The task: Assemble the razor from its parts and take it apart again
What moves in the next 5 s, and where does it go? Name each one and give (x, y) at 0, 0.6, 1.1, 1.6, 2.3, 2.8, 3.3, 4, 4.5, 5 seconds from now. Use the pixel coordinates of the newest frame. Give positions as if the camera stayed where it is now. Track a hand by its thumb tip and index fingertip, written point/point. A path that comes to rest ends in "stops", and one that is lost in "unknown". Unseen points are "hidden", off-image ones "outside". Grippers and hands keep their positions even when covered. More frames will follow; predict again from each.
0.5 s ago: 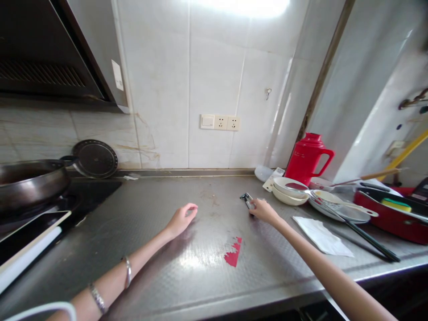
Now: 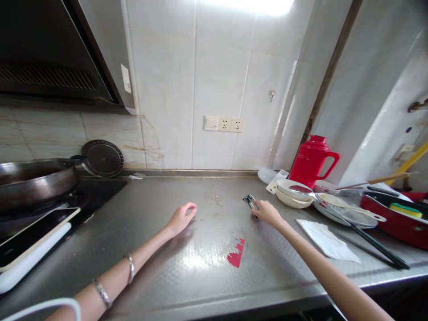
black and silver razor handle: (250, 203) (250, 203) (250, 203) (250, 203) (250, 203) (250, 203) (250, 203) (248, 201) (212, 200) (204, 208)
left hand: (196, 209)/(198, 209) (166, 210)/(165, 203) (163, 213)/(165, 206) (164, 213)/(165, 207) (163, 212)/(164, 206) (163, 212)/(164, 206) (163, 212)/(164, 205) (167, 206)/(168, 201) (210, 198)/(207, 209) unknown
right hand: (254, 210)/(253, 206) (229, 210)/(227, 204) (227, 210)/(225, 207) (227, 210)/(225, 207) (227, 210)/(225, 206) (227, 210)/(224, 207) (259, 205)/(256, 206) (251, 207)/(249, 207) (219, 208)/(217, 211) (209, 211)/(211, 213)

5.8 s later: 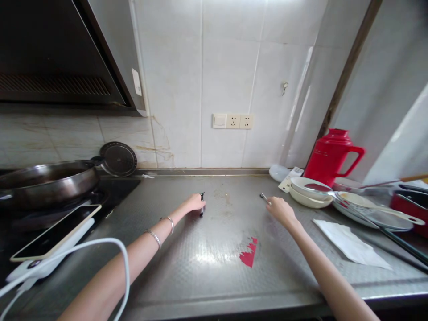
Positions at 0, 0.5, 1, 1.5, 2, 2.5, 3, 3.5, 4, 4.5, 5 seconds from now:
white toothbrush: (266, 200) (273, 208) (253, 207) (213, 209) (210, 208) stops
teal razor blade cartridge: (280, 204) (280, 204) (280, 204) (280, 204) (280, 204) (281, 203) (281, 202) (280, 202) (268, 197) (218, 202) (217, 202)
right hand: (270, 206)/(267, 204) (271, 205)/(275, 206) (251, 203)/(254, 210) (212, 205)/(215, 208) (209, 202)/(213, 206) (256, 197)/(255, 195) (289, 207)/(280, 194) (288, 207)/(278, 197) (273, 202)/(268, 192) (222, 205)/(218, 195) (221, 206)/(218, 196)

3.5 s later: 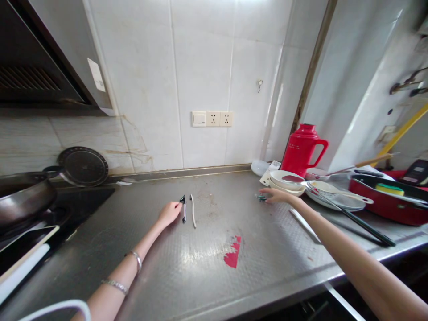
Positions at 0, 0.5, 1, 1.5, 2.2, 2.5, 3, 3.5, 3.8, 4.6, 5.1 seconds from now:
teal razor blade cartridge: (261, 197) (250, 193) (202, 204) stops
left hand: (180, 205)/(180, 213) (180, 204)/(180, 214) (180, 205)/(181, 214) (180, 205)/(181, 214) (174, 199)/(176, 209) (154, 199)/(154, 203) (156, 206)/(153, 204) (155, 206)/(153, 203) (155, 206)/(153, 203) (173, 202)/(173, 204) (188, 205)/(185, 206)
right hand: (268, 201)/(259, 192) (254, 197)/(250, 188) (206, 207)/(202, 196) (205, 208)/(201, 198) (219, 199)/(216, 194) (231, 199)/(228, 198) stops

